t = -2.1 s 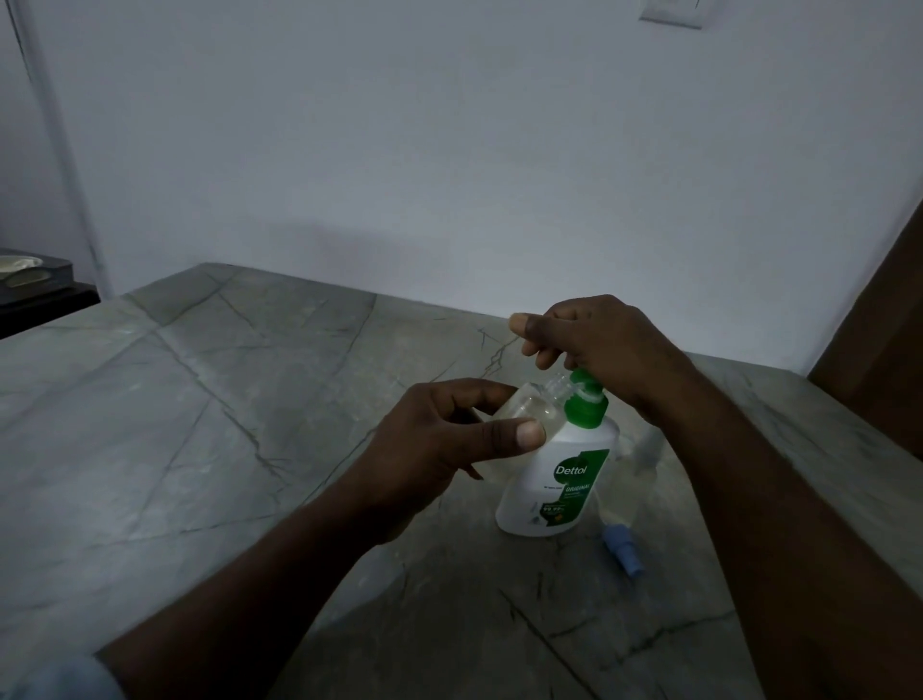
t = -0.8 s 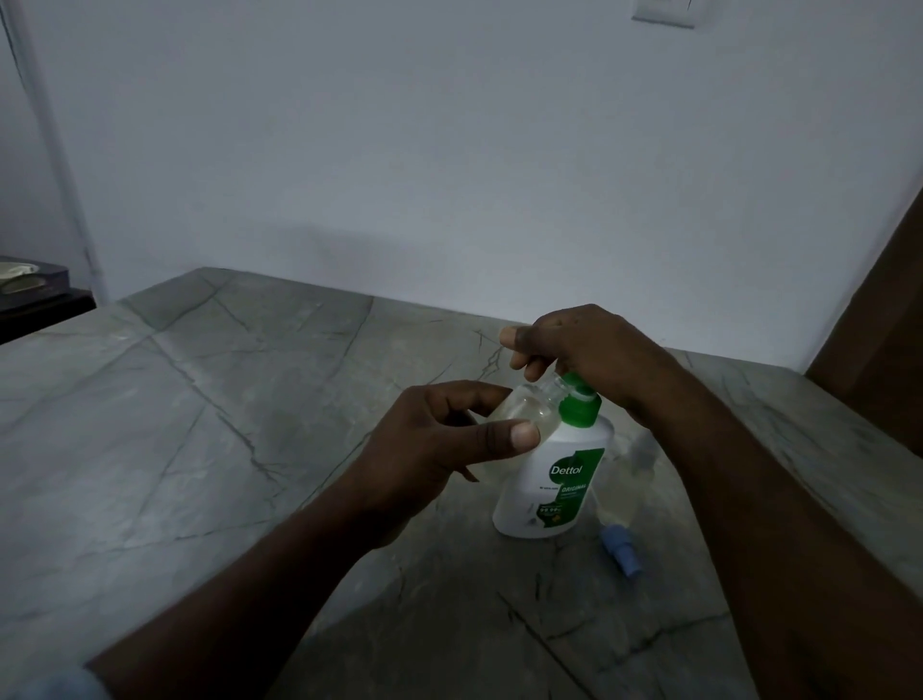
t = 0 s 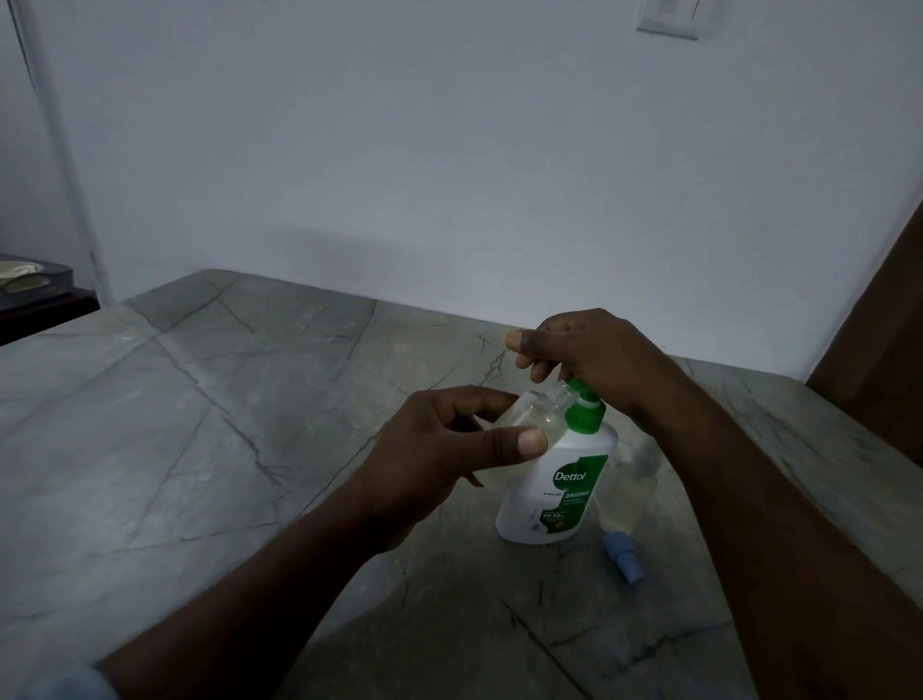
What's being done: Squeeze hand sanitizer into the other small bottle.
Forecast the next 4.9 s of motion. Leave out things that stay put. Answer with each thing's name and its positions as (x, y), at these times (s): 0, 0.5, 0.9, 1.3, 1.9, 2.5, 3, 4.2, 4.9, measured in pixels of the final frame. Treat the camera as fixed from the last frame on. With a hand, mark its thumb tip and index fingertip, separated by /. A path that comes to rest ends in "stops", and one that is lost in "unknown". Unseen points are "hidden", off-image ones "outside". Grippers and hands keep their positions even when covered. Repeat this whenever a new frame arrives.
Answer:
right hand: (508, 328)/(520, 361) (518, 311)/(531, 347) (520, 315)/(528, 351) (514, 328)/(521, 353) (521, 321)/(528, 347) (522, 313)/(533, 347) (523, 307)/(534, 347) (509, 329)/(520, 366) (511, 325)/(521, 364)

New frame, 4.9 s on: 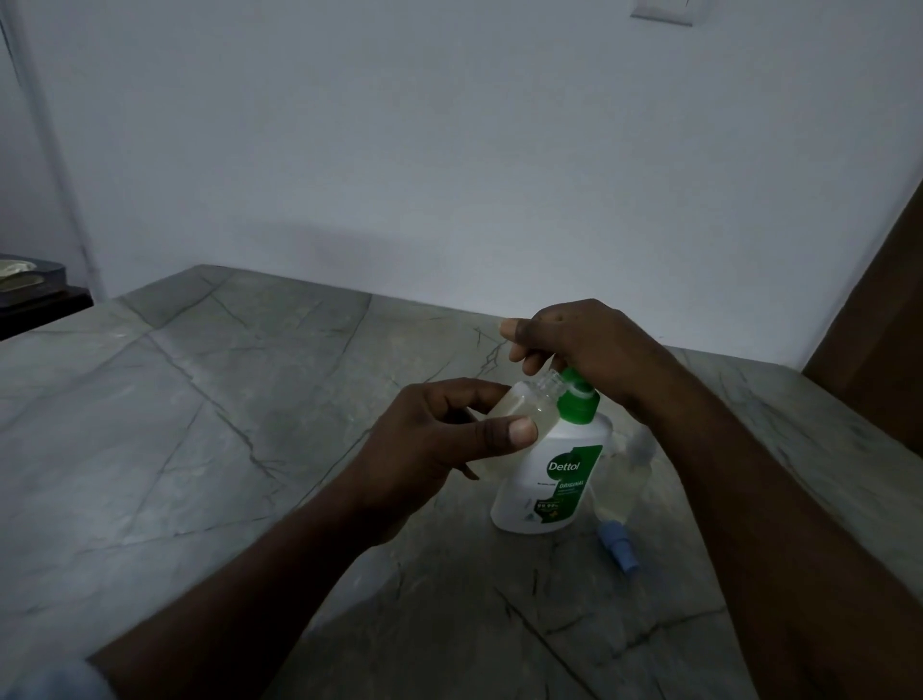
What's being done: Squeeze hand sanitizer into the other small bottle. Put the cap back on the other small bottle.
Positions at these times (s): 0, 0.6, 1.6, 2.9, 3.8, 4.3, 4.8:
small clear bottle for the blue spray cap: (511, 424) (513, 424) (513, 427) (578, 534) (589, 582) stops
blue spray cap with dip tube: (619, 544) (619, 544) (619, 544) (634, 539) (675, 510) (791, 498) (769, 494)
white Dettol bottle with green pump: (552, 466) (554, 466) (555, 466) (567, 453) stops
left hand: (528, 423)/(529, 404) (528, 423)/(531, 404) (523, 422)/(528, 407) (614, 548)/(604, 508) (634, 610)/(603, 539) (626, 615)/(593, 532) (626, 614)/(595, 532)
right hand: (504, 317)/(514, 355) (501, 321)/(513, 359) (525, 277)/(534, 323) (616, 535)/(642, 534) (684, 512)/(692, 510) (825, 489)/(854, 488) (802, 487)/(816, 489)

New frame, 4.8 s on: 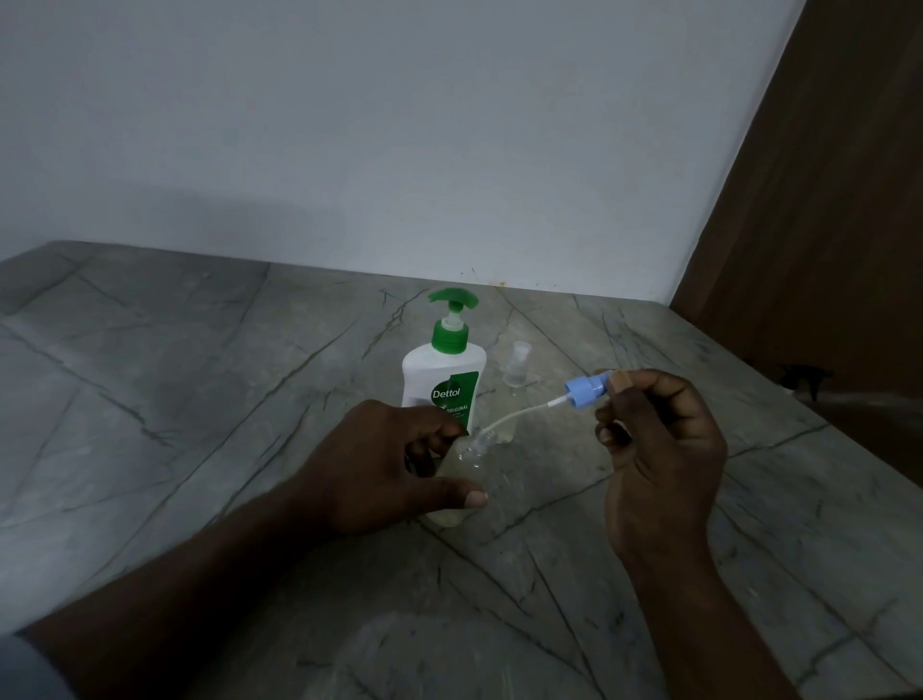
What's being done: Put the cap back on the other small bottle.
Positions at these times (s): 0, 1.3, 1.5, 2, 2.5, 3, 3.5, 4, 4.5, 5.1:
small clear bottle for the blue spray cap: (459, 481) (470, 489) (472, 491) stops
blue spray cap with dip tube: (587, 390) (493, 429) (494, 429) (487, 432) (493, 437) (486, 435) (490, 439) stops
left hand: (483, 495)/(470, 444) (492, 510)/(480, 457) (494, 515)/(485, 457) (501, 512)/(495, 453) (505, 521)/(490, 460) stops
right hand: (615, 383)/(623, 383) (503, 432)/(511, 400) (499, 432)/(517, 400) (498, 438)/(497, 404) (488, 448)/(494, 426) (487, 458)/(499, 428) (486, 461)/(491, 417) (492, 455)/(486, 426) (479, 462)/(490, 436) (492, 456)/(486, 429)

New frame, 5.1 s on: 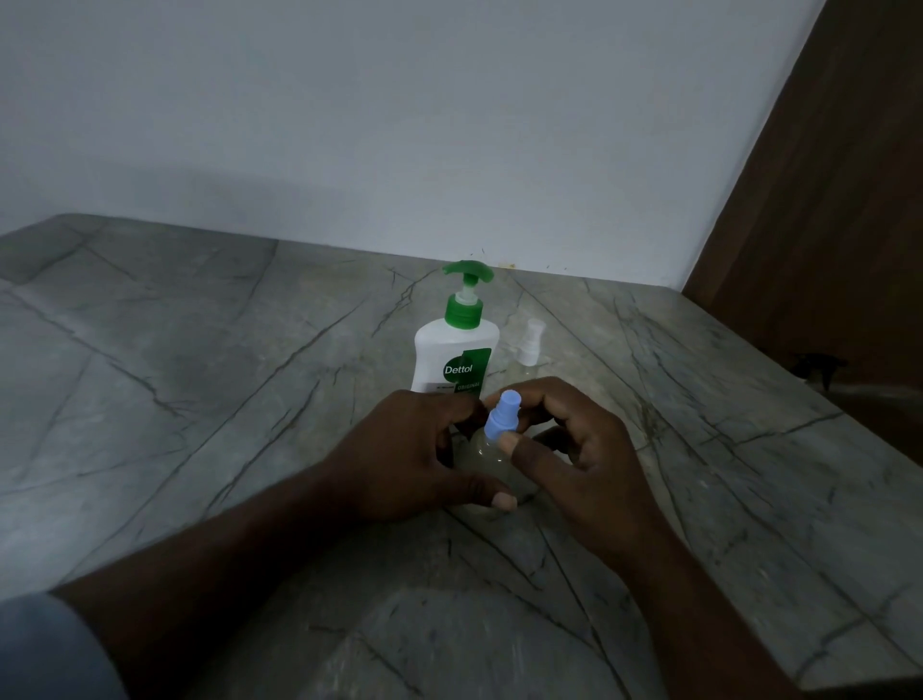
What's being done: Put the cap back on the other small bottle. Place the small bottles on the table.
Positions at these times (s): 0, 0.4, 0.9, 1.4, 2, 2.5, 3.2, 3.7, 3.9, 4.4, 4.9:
small clear bottle for the blue spray cap: (486, 471) (485, 468) (487, 471) (487, 470) (486, 472) (488, 471) (488, 473) (489, 471) (477, 471) (380, 453) (344, 433)
blue spray cap with dip tube: (503, 416) (501, 413) (504, 415) (504, 415) (504, 415) (505, 417) (505, 419) (505, 417) (485, 418) (384, 396) (346, 374)
small clear bottle with white spray cap: (526, 368) (526, 368) (526, 368) (526, 368) (526, 368) (526, 368) (526, 368) (526, 368) (526, 368) (516, 378) (473, 458)
left hand: (515, 495)/(500, 434) (516, 495)/(499, 435) (516, 496)/(493, 437) (517, 496)/(501, 434) (517, 497)/(499, 435) (523, 495)/(500, 445) (516, 497)/(491, 432) (524, 495)/(494, 423) (507, 498)/(476, 435) (408, 477)/(385, 411) (362, 441)/(354, 395)
right hand: (506, 430)/(499, 403) (504, 428)/(500, 401) (498, 433)/(502, 403) (496, 433)/(498, 413) (497, 429)/(495, 409) (485, 432)/(507, 430) (481, 432)/(497, 414) (498, 413)/(509, 411) (541, 384)/(566, 374) (490, 398)/(520, 366) (470, 492)/(478, 438)

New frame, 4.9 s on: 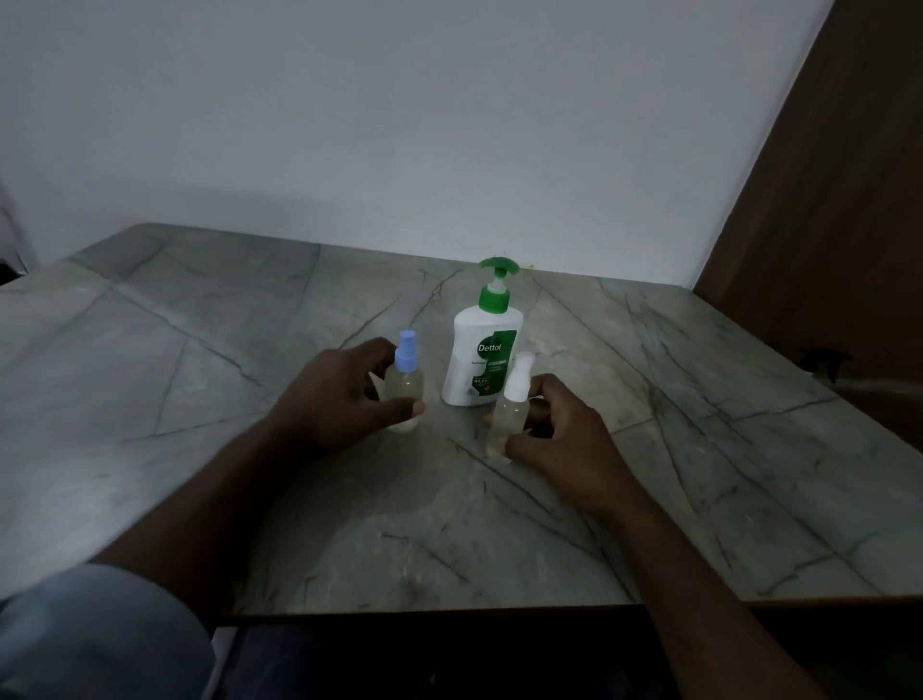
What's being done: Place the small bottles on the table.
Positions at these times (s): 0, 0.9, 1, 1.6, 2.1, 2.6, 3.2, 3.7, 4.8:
small clear bottle for the blue spray cap: (404, 397) (342, 370) (340, 369) (341, 366) (343, 367) (347, 366) (376, 350) stops
blue spray cap with dip tube: (405, 351) (345, 326) (342, 325) (344, 324) (343, 323) (349, 325) (377, 311) stops
small clear bottle with white spray cap: (509, 413) (359, 363) (356, 356) (351, 347) (338, 317) stops
left hand: (421, 401)/(409, 369) (355, 371)/(341, 344) (353, 372)/(339, 346) (357, 369)/(344, 339) (376, 386)/(349, 316) (382, 384)/(359, 346) (412, 362)/(390, 334) (414, 361)/(389, 328) (409, 362)/(381, 313)
right hand: (503, 447)/(510, 404) (358, 392)/(386, 361) (356, 384)/(384, 354) (359, 374)/(387, 341) (483, 321)/(518, 330) (455, 386)/(475, 334) (462, 372)/(480, 324) (463, 374)/(479, 328) (455, 376)/(485, 326)

